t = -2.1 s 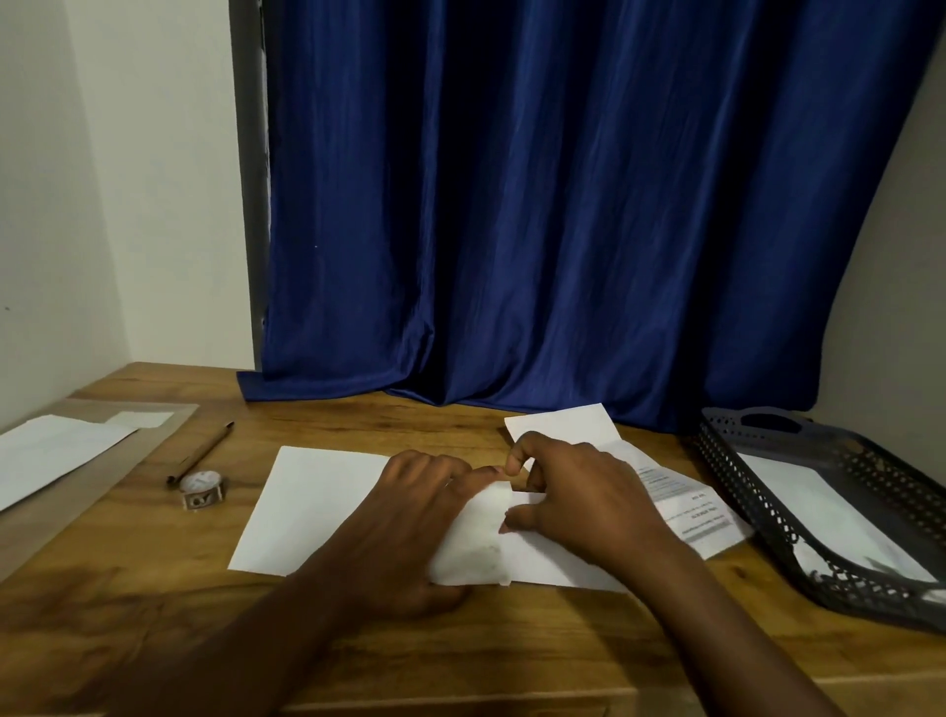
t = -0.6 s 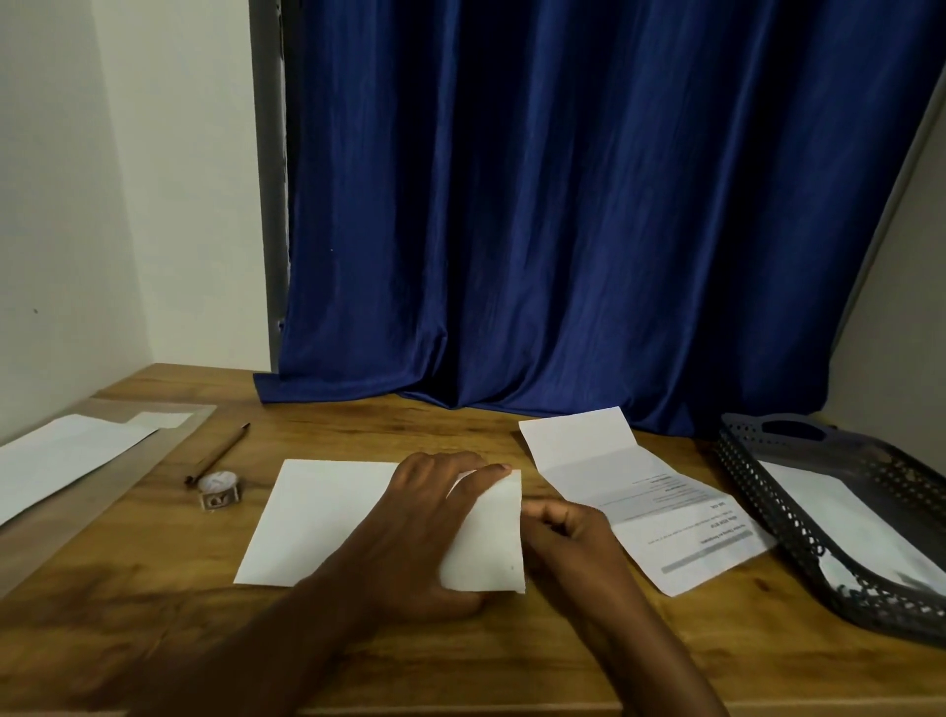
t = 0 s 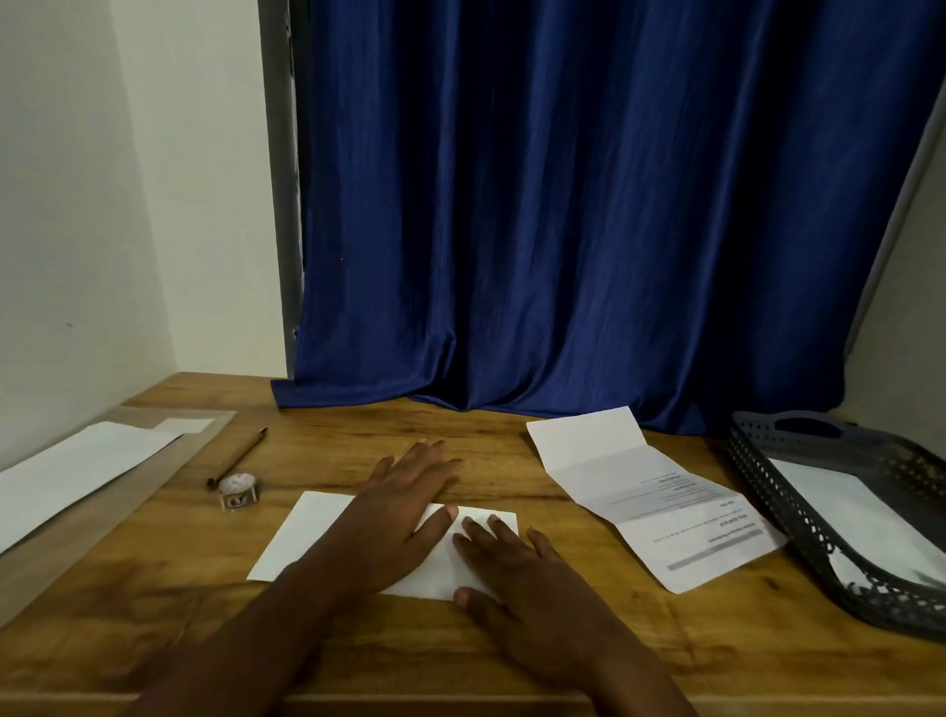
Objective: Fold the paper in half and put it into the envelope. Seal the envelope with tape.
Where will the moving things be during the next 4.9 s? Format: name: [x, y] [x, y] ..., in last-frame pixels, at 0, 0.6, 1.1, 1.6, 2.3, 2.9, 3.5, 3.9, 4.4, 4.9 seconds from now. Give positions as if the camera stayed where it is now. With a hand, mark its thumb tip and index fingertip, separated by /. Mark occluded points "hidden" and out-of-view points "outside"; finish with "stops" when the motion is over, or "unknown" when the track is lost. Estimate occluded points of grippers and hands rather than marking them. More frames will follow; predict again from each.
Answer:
white envelope: [387, 547] [396, 575] [398, 658] [395, 580] [396, 600] stops
small patterned tape roll: [236, 489] [236, 489] [236, 489] [236, 489] [236, 489] [260, 490] [485, 561] [484, 566] [478, 561] [468, 532]
piece of patterned tape: hidden hidden hidden hidden hidden hidden hidden hidden [506, 558] [534, 546]
left hand: [456, 505]/[465, 455] [366, 714]/[374, 550] [249, 705]/[292, 635] [295, 527]/[269, 458] [315, 558]/[302, 496] [277, 501]/[276, 456] [498, 593]/[501, 538] [502, 600]/[502, 526] [494, 588]/[491, 541] [479, 554]/[472, 504]
right hand: [458, 593]/[453, 520] [452, 652]/[456, 535] outside/[485, 648] [494, 544]/[524, 484] [446, 627]/[449, 539] [444, 620]/[453, 534] [506, 559]/[498, 541] [514, 567]/[506, 563] [526, 553]/[517, 554] [543, 538]/[533, 538]

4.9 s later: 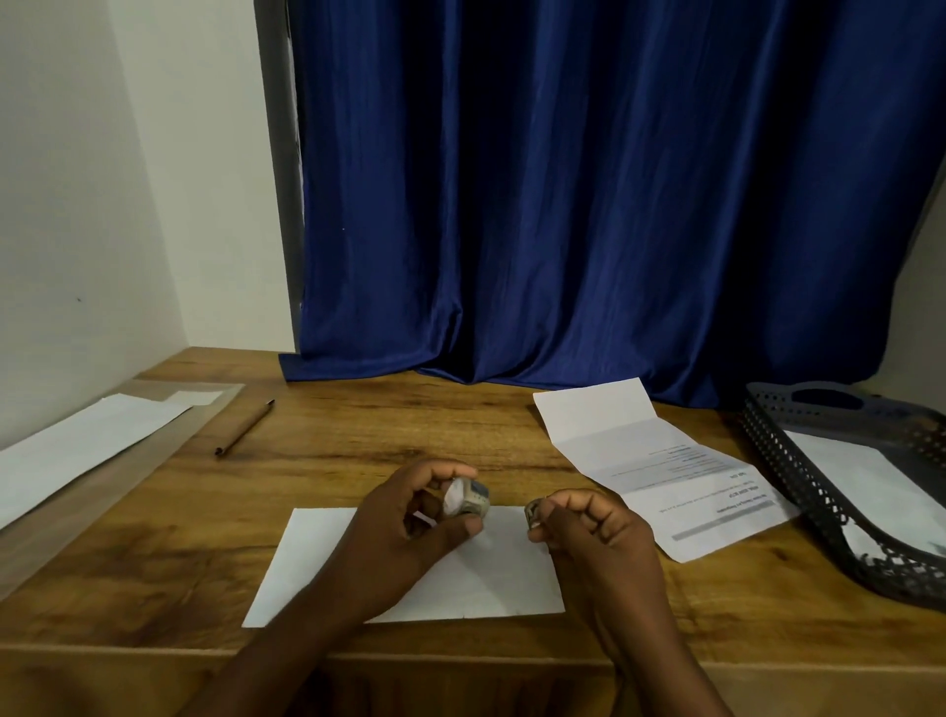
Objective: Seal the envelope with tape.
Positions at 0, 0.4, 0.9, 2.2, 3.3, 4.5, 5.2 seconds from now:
small patterned tape roll: [466, 498] [347, 446] [338, 463] stops
piece of patterned tape: [534, 513] [527, 517] [519, 514] [491, 524] stops
left hand: [478, 520]/[471, 472] [376, 458]/[356, 443] [475, 514]/[466, 468] [508, 563]/[509, 523] [510, 564]/[512, 528] [518, 565]/[500, 525] [521, 576]/[467, 453]
right hand: [544, 505]/[533, 505] [534, 509]/[527, 522] [523, 518]/[525, 503] [485, 521]/[485, 510] [472, 515]/[496, 479] [489, 527]/[501, 488] [476, 496]/[466, 483]

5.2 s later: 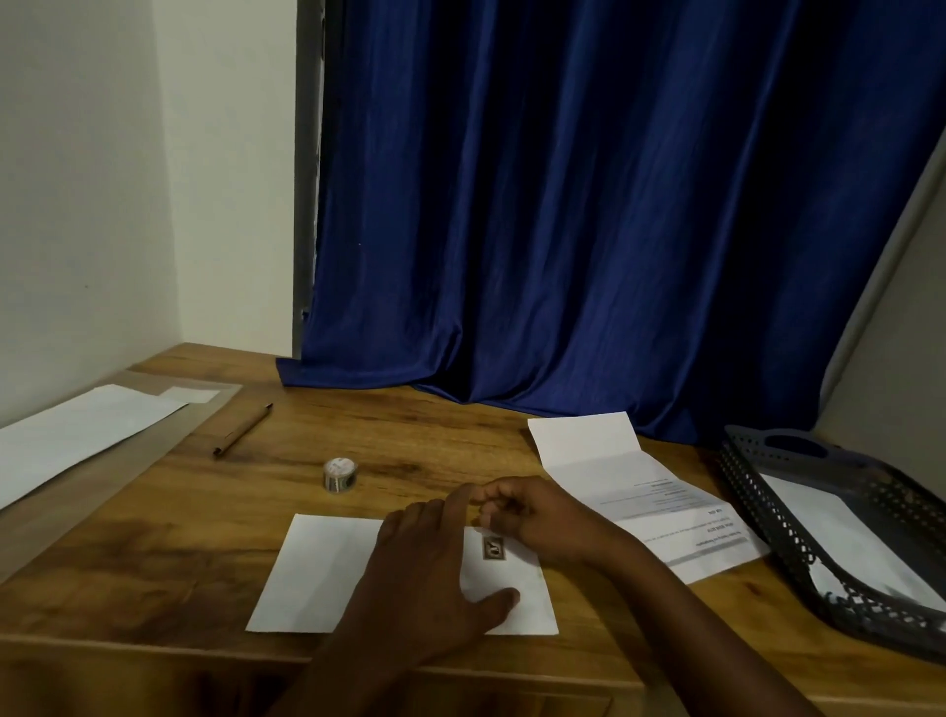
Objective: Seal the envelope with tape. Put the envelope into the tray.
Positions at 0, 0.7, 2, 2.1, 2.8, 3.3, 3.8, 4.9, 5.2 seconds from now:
white envelope: [402, 577] [412, 562] [878, 538] [880, 543] [842, 534] stops
piece of patterned tape: [494, 547] [508, 535] [933, 581] [935, 586] outside hidden hidden hidden hidden
printed sheet of paper: [641, 494] [641, 494] [641, 494] [641, 494] [632, 488] [486, 562] [484, 569] stops
left hand: [521, 594]/[473, 472] [532, 599]/[488, 460] [595, 577]/[568, 520] [594, 577]/[567, 520] [558, 555]/[537, 491] [334, 479]/[355, 450] [442, 601]/[433, 511] [436, 606]/[430, 520] [438, 608]/[431, 520]
right hand: [477, 515]/[466, 501] [449, 512]/[457, 512] [886, 543]/[921, 534] [893, 538]/[932, 538] [567, 518]/[588, 505] [541, 628]/[528, 608] [460, 560]/[445, 518] [477, 515]/[480, 474] [514, 495]/[521, 464]

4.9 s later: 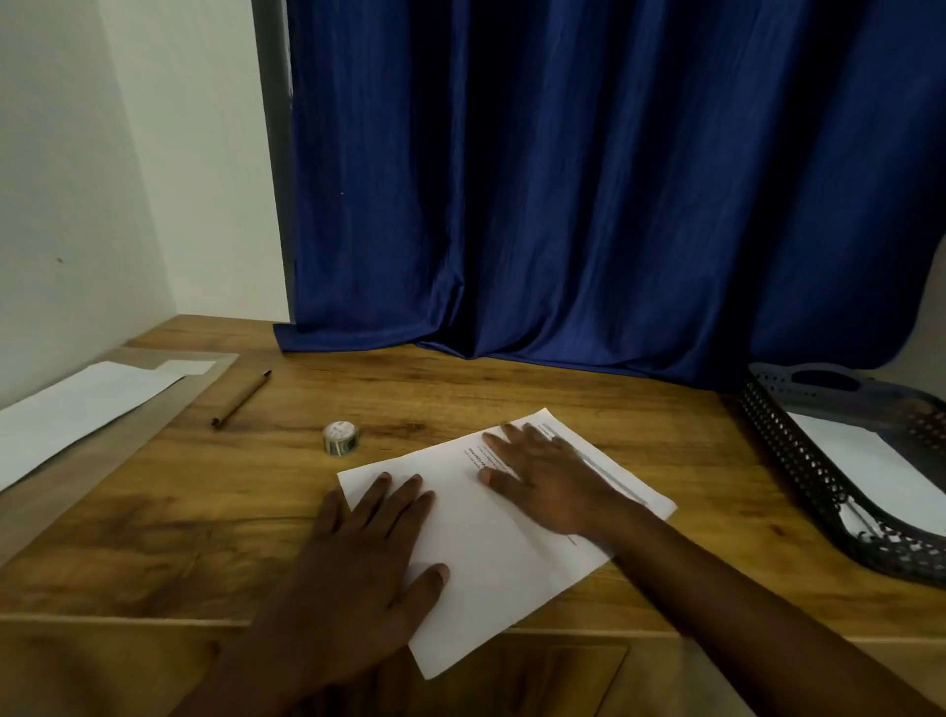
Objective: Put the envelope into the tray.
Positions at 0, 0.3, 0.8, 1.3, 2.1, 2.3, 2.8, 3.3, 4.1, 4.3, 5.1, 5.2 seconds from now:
printed sheet of paper: [491, 525] [495, 526] [493, 526] [504, 514] [475, 528] [474, 543] [495, 490] [480, 496] stops
left hand: [441, 567]/[433, 480] [442, 569]/[435, 480] [442, 569]/[432, 481] [548, 527]/[540, 453] [403, 597]/[382, 519] [391, 586]/[388, 527] [214, 432]/[293, 435] [409, 546]/[394, 464] [470, 530]/[461, 464] [458, 532]/[459, 462] [520, 506]/[521, 449] [506, 504]/[506, 450]
right hand: [484, 472]/[486, 430] [522, 449]/[529, 417] [495, 533]/[481, 474] [543, 509]/[538, 458] [512, 635]/[506, 501] [520, 672]/[482, 554] [567, 514]/[557, 496] [542, 495]/[585, 424] [474, 494]/[473, 444] [442, 509]/[447, 458] [519, 503]/[525, 456] [519, 504]/[526, 455]

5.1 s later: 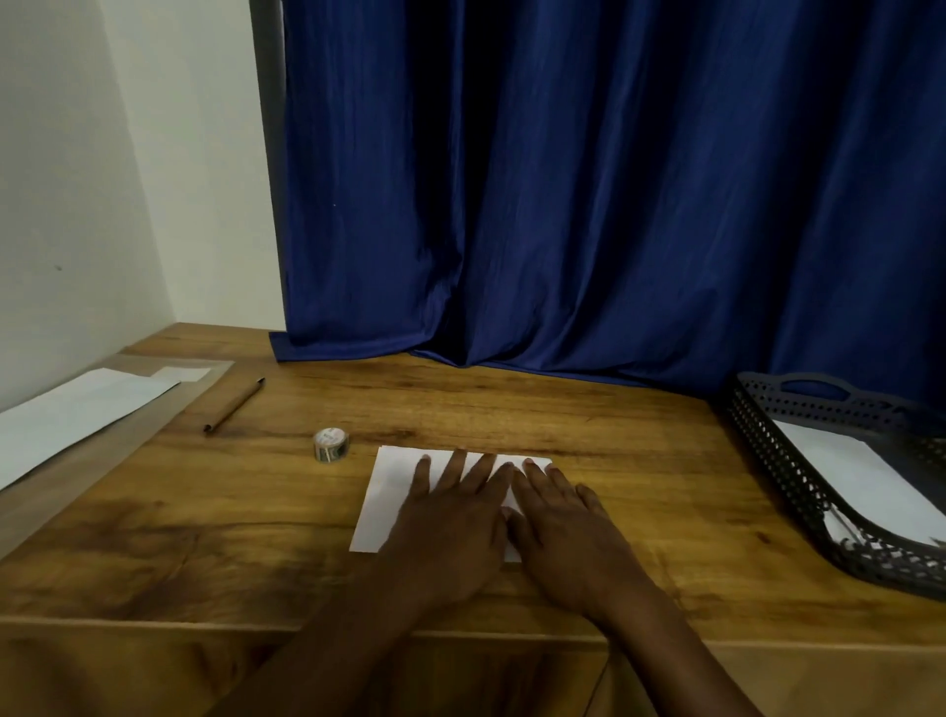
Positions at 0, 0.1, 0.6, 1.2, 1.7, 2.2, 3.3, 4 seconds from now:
printed sheet of paper: [458, 503] [464, 504] [467, 506] [463, 597] [488, 526] [474, 535] [467, 532] [475, 542]
left hand: [507, 512]/[509, 455] [492, 510]/[494, 457] [434, 517]/[422, 457] [367, 681]/[421, 577] [379, 450]/[410, 460] [405, 540]/[424, 499] [437, 568]/[455, 484] [438, 547]/[416, 472]
right hand: [506, 509]/[514, 462] [506, 510]/[514, 462] [504, 512]/[519, 456] [546, 678]/[495, 591] [573, 468]/[561, 458] [530, 559]/[516, 504] [420, 556]/[455, 480] [481, 562]/[503, 517]

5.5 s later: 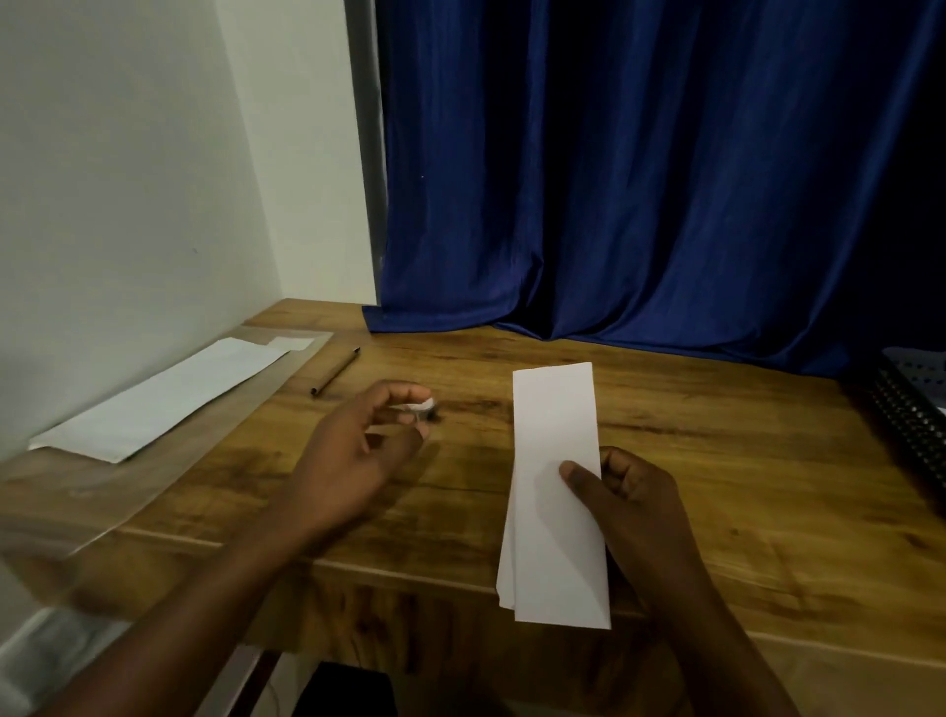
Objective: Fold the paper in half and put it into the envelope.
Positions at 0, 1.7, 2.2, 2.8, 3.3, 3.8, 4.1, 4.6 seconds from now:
printed sheet of paper: [557, 495] [560, 519] [622, 588] [653, 596] [624, 580] [619, 584] [630, 562] [761, 556]
white envelope with worn flap: [163, 396] [220, 237] [467, 464] [472, 495] [449, 475] [460, 478] [447, 481] [447, 481]
left hand: [428, 423]/[432, 389] [161, 263]/[194, 264] unknown
right hand: [565, 461]/[570, 453] [556, 482]/[536, 479] [579, 479]/[565, 497] [585, 482]/[581, 502] [583, 494]/[568, 499] [583, 497]/[568, 507] [592, 471]/[580, 490] [755, 528]/[725, 502]

